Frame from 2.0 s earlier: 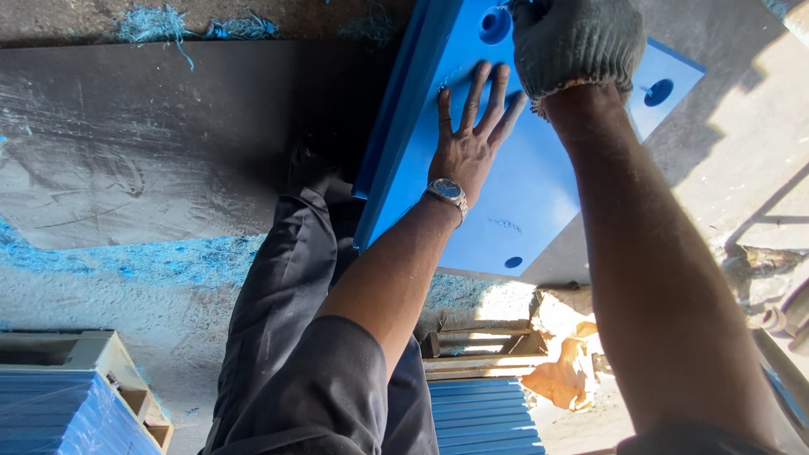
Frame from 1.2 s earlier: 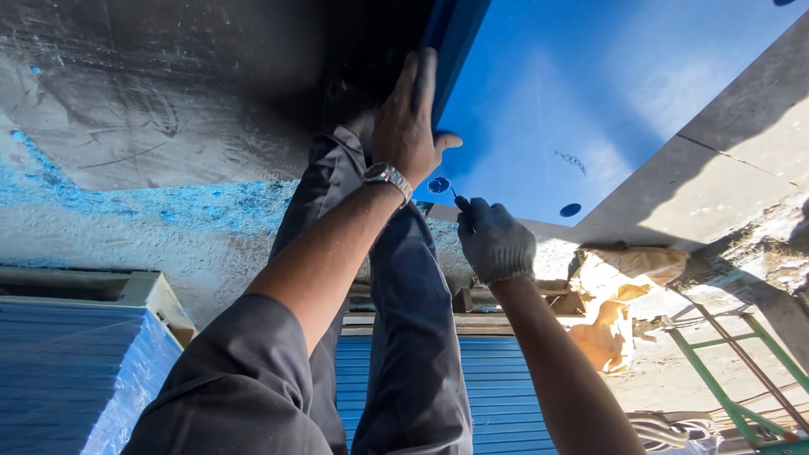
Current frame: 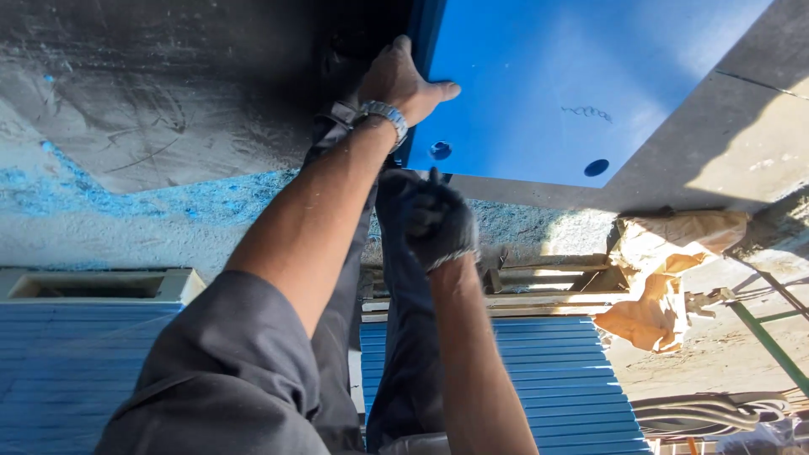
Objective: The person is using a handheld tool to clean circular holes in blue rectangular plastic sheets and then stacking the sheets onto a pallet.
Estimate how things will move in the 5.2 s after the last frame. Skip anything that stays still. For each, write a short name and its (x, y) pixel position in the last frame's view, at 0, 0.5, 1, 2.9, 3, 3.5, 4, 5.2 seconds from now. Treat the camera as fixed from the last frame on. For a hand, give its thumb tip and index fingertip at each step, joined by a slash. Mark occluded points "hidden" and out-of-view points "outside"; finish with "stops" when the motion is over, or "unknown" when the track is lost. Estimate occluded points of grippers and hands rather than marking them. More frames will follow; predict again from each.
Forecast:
small hand deburring tool: (434, 178) (438, 169) (499, 278) outside outside outside outside hidden
blue plastic sheet with four holes: (569, 70) (556, 84) (625, 127) outside outside outside outside outside
left hand: (456, 91)/(411, 54) (431, 101)/(393, 74) outside outside outside outside outside outside
right hand: (441, 182)/(434, 178) (428, 152)/(416, 160) (484, 268)/(473, 273) outside outside outside outside outside

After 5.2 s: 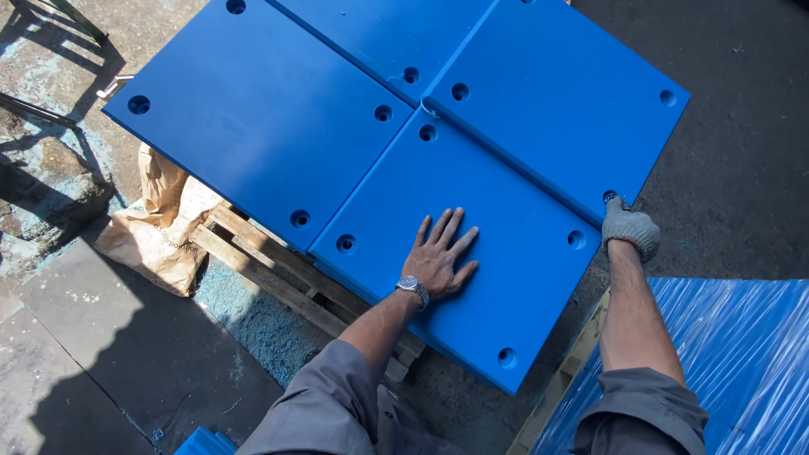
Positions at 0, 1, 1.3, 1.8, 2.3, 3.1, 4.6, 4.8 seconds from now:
blue plastic sheet with four holes: (559, 104) (503, 156) (503, 156) hidden hidden hidden hidden hidden
left hand: (477, 267)/(475, 231) outside outside outside outside outside outside outside
right hand: (618, 198)/(624, 237) (490, 257)/(503, 248) (359, 378)/(358, 369) outside outside outside outside outside

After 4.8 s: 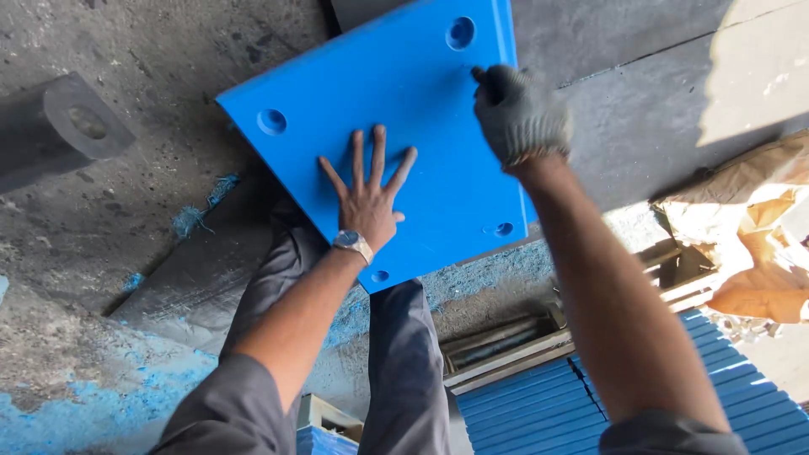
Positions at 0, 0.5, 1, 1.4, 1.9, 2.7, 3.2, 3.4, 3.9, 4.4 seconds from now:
small hand deburring tool: (480, 77) (479, 27) (464, 40) (402, 110) (231, 120) (263, 156) (329, 175) (375, 277) (396, 285) (377, 301)
left hand: (404, 216)/(413, 147) (383, 147)/(322, 49) (381, 145)/(333, 51) (353, 160)/(306, 94) (313, 206)/(283, 194) (320, 211)/(270, 191) (309, 207)/(275, 194) (316, 219)/(259, 186) (354, 243)/(399, 199) (357, 249)/(392, 208)
right hand: (479, 87)/(488, 80) (478, 33)/(497, 37) (498, 67)/(521, 54) (410, 111)/(396, 112) (233, 132)/(250, 121) (253, 156)/(283, 168) (325, 210)/(330, 195) (377, 284)/(375, 289) (393, 290)/(402, 297) (376, 300)/(374, 312)

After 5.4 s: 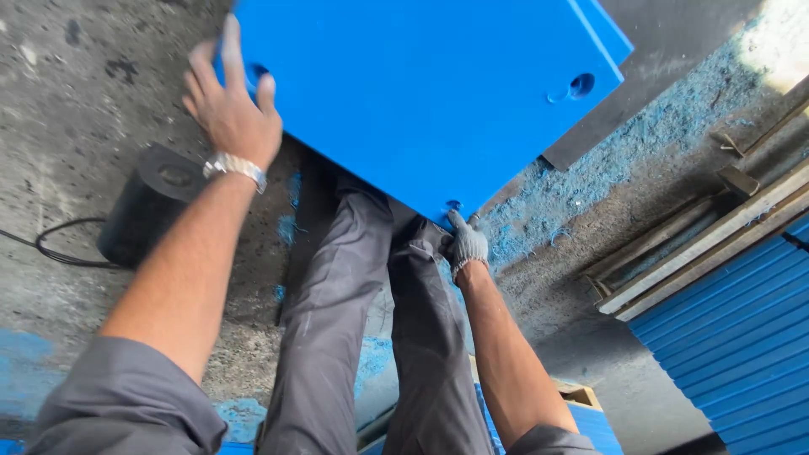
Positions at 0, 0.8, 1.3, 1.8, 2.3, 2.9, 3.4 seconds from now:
small hand deburring tool: (474, 220) (583, 291) (669, 347) outside outside outside outside
blue plastic sheet with four holes: (423, 82) (450, 150) (578, 299) outside outside outside outside
left hand: (272, 85)/(230, 24) (300, 57)/(301, 94) unknown
right hand: (454, 214)/(462, 216) (504, 292)/(502, 315) (651, 365)/(641, 363) outside outside outside outside

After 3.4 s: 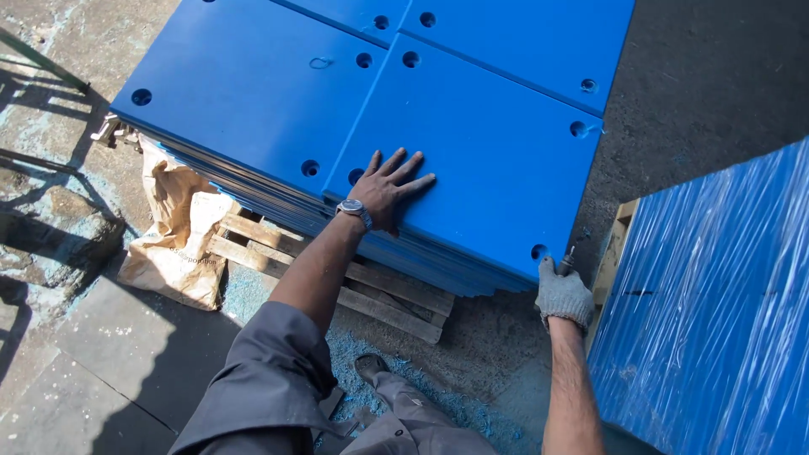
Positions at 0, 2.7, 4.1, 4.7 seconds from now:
small hand deburring tool: (566, 263) outside outside outside
left hand: (393, 244)/(434, 179) (203, 438)/(196, 427) outside outside
right hand: (546, 261)/(559, 281) outside outside outside

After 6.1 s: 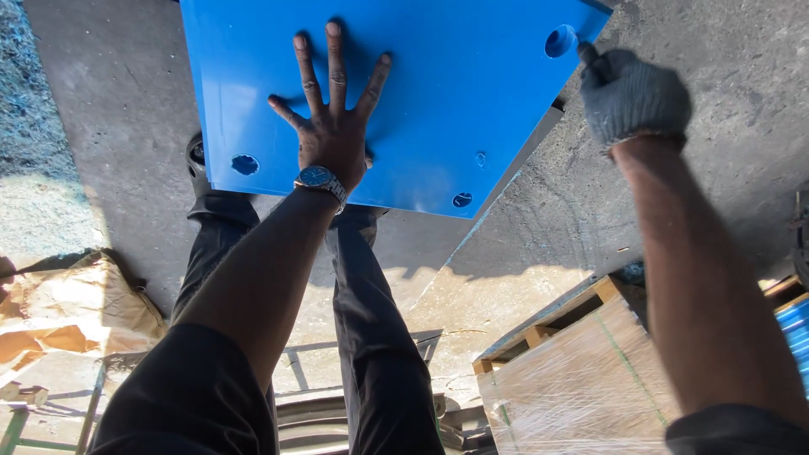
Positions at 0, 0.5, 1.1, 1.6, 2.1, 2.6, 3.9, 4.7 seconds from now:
small hand deburring tool: (589, 56) (572, 62) (553, 68) (584, 55) outside outside (214, 173) (227, 155)
left hand: (371, 145)/(386, 57) (365, 140)/(388, 57) (349, 125)/(387, 54) (336, 114)/(385, 53) (266, 147)/(202, 50) (254, 159)/(167, 92) (205, 215)/(165, 182) (205, 189)/(169, 158)
right hand: (582, 65)/(602, 87) outside/(587, 22) (547, 66)/(576, 94) (565, 63)/(576, 93) (279, 8)/outside outside (215, 187)/(239, 186) (241, 149)/(225, 158)

